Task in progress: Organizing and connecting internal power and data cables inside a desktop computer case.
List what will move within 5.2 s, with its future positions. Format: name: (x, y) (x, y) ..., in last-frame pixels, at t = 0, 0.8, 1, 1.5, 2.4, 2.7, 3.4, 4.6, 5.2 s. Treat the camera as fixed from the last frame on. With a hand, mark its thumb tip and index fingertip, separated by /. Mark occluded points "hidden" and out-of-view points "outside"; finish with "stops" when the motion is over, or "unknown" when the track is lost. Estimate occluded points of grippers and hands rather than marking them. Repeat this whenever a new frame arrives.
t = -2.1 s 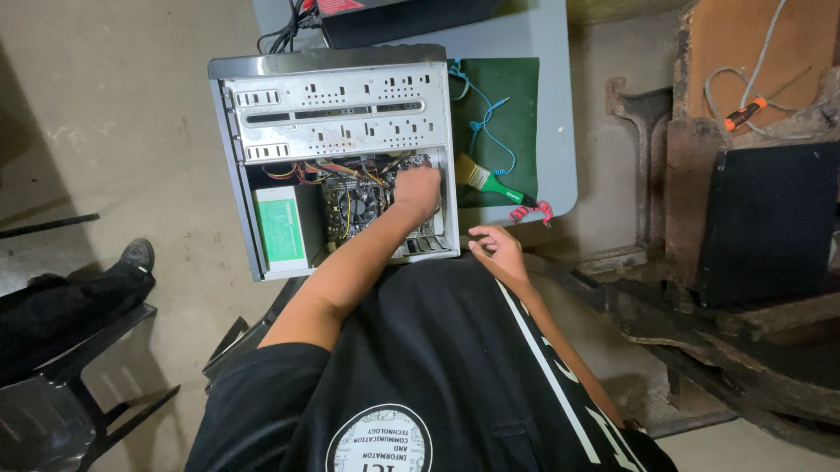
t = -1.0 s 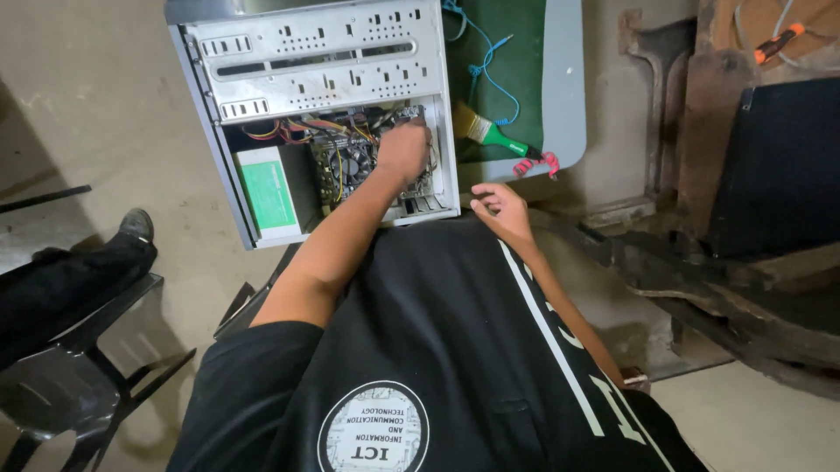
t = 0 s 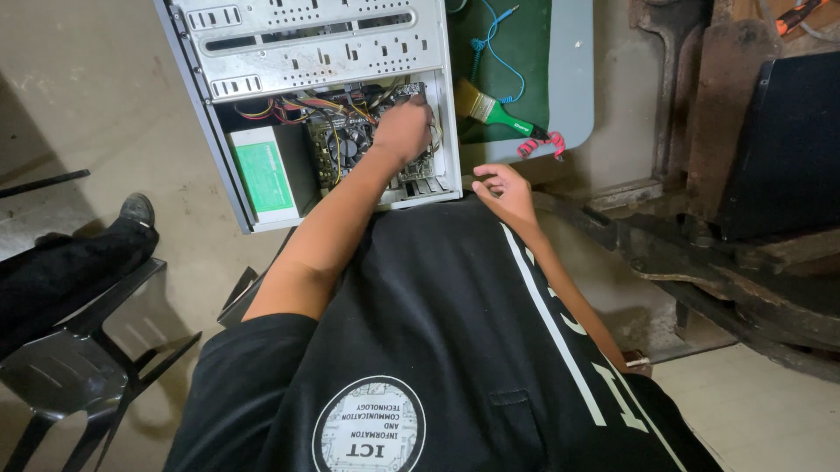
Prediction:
bundle of thin connector wires: (436, 134) (436, 134) (436, 134) (436, 134) (431, 135) (430, 136) (407, 131) (432, 143) (432, 145)
left hand: (424, 131)/(425, 129) (426, 133)/(424, 129) (424, 133)/(423, 129) (403, 122)/(434, 92) (420, 143)/(422, 136) (418, 143)/(422, 143) (411, 134)/(409, 111) (337, 184)/(343, 160) (306, 188)/(311, 165)
right hand: (475, 185)/(475, 170) (474, 184)/(475, 171) (476, 185)/(477, 171) (476, 185)/(474, 173) (472, 181)/(474, 167) (476, 177)/(473, 165) (414, 124)/(410, 123) (433, 117)/(431, 119) (435, 123)/(434, 120)

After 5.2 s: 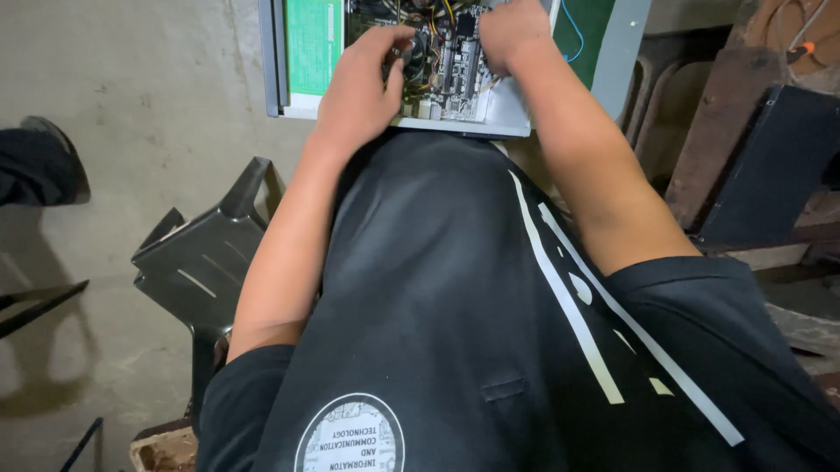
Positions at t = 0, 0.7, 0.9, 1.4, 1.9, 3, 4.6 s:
left hand: (395, 65)/(411, 35) (380, 54)/(393, 38) (366, 42)/(373, 38) (365, 38)/(365, 52) (368, 39)/(363, 59) (382, 40)/(354, 76) (378, 41)/(374, 61)
right hand: (506, 55)/(504, 53) (501, 49)/(501, 62) (503, 46)/(506, 61) (498, 55)/(503, 63) (505, 66)/(499, 81) (509, 65)/(505, 75) (513, 58)/(514, 69)

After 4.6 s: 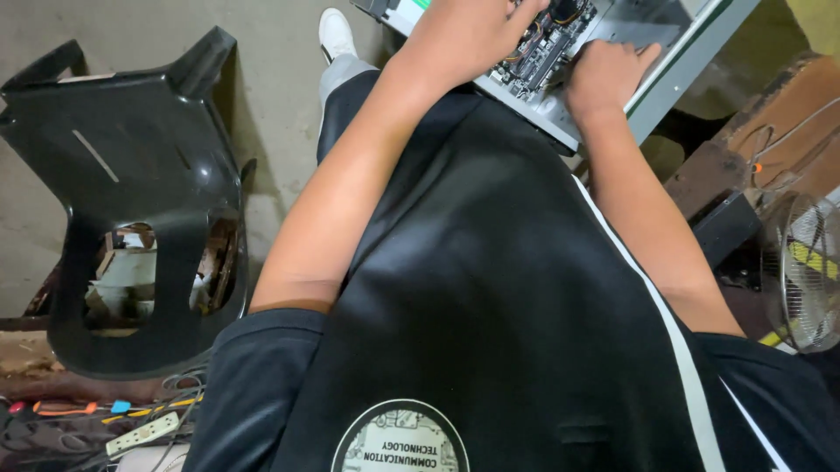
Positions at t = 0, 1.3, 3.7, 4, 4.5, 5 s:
bundle of thin connector wires: (564, 75) (551, 80) (558, 74) (581, 61) (584, 81) (567, 85)
left hand: outside/(514, 18) (519, 9)/(500, 25) (518, 1)/(511, 17) (559, 8)/(556, 13) (565, 86)/(567, 66) (552, 79)/(548, 68)
right hand: (590, 72)/(587, 84) (572, 83)/(582, 79) (577, 77)/(587, 74) (694, 42)/(681, 31) (641, 91)/(665, 73) (632, 98)/(654, 81)

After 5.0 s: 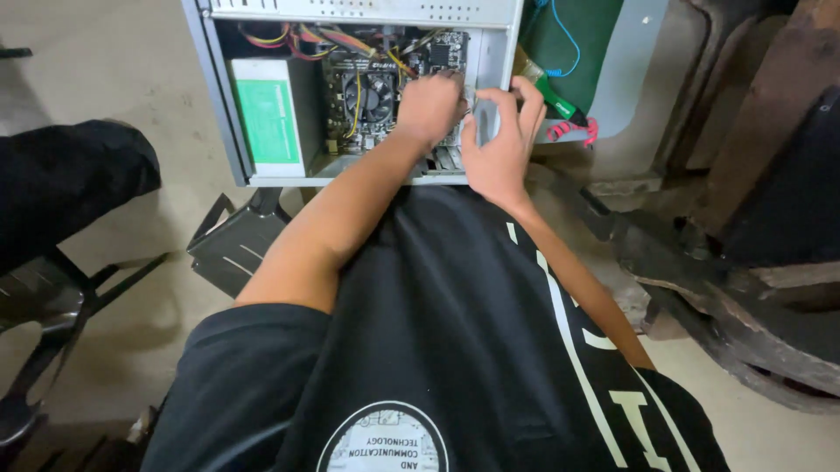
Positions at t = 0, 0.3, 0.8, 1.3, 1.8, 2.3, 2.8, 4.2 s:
left hand: (459, 102)/(452, 94) (449, 102)/(441, 103) (442, 105)/(433, 108) (440, 102)/(435, 100) (447, 101)/(440, 99) stops

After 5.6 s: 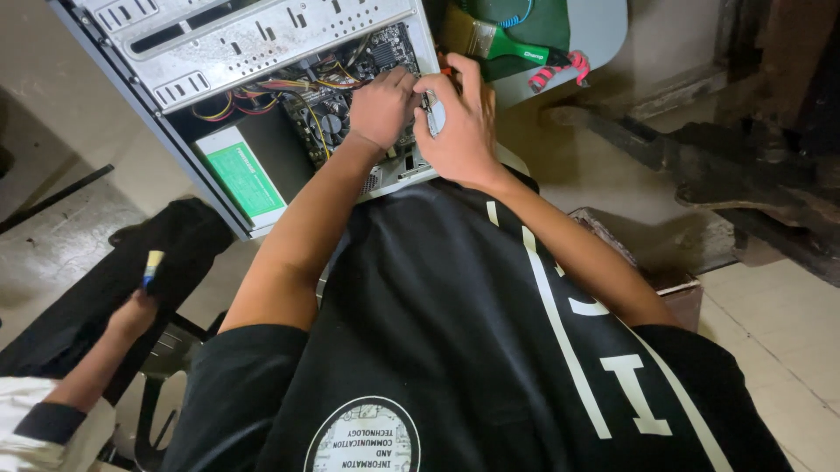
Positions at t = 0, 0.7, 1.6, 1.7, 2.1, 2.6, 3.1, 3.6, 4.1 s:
bundle of thin connector wires: (425, 98) (414, 85) (415, 92) (413, 90) (411, 90) (410, 90) (424, 82) (428, 82) (418, 87)
left hand: (415, 93)/(408, 92) (404, 95)/(404, 75) (403, 97)/(421, 97) (404, 98)/(422, 99) (410, 98)/(407, 87) (406, 98)/(408, 87) (395, 95)/(405, 78) (401, 81)/(410, 64) (397, 82)/(400, 54)

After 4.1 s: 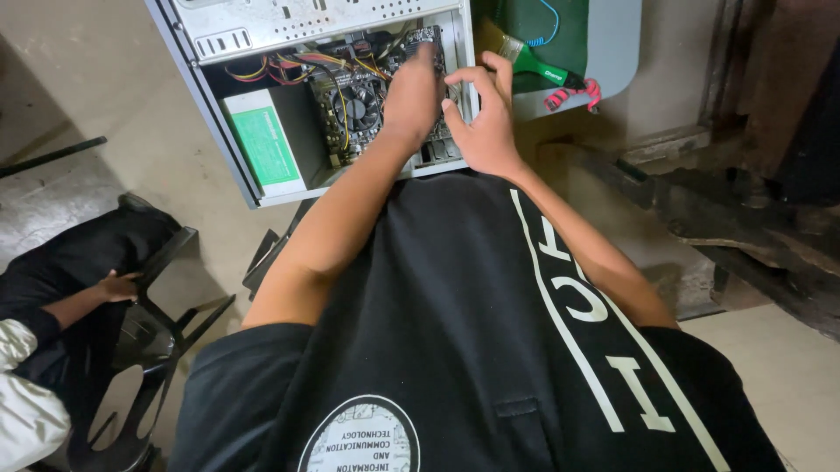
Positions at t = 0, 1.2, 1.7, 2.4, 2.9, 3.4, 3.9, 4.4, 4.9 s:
bundle of thin connector wires: (445, 89) (444, 88) (444, 90) (443, 84) (443, 84) (445, 88) (430, 100) (420, 100) (420, 99)
left hand: (426, 81)/(433, 56) (434, 90)/(435, 79) (431, 88)/(432, 76) (445, 80)/(441, 71) (446, 79)/(444, 73) (444, 73)/(442, 72) (422, 91)/(424, 102) (415, 100)/(429, 96) (415, 92)/(422, 102)
right hand: (450, 103)/(449, 86) (452, 105)/(450, 89) (451, 106)/(450, 88) (451, 107)/(450, 88) (459, 95)/(448, 87) (467, 92)/(450, 88) (445, 97)/(431, 83) (432, 98)/(434, 103) (432, 92)/(437, 110)

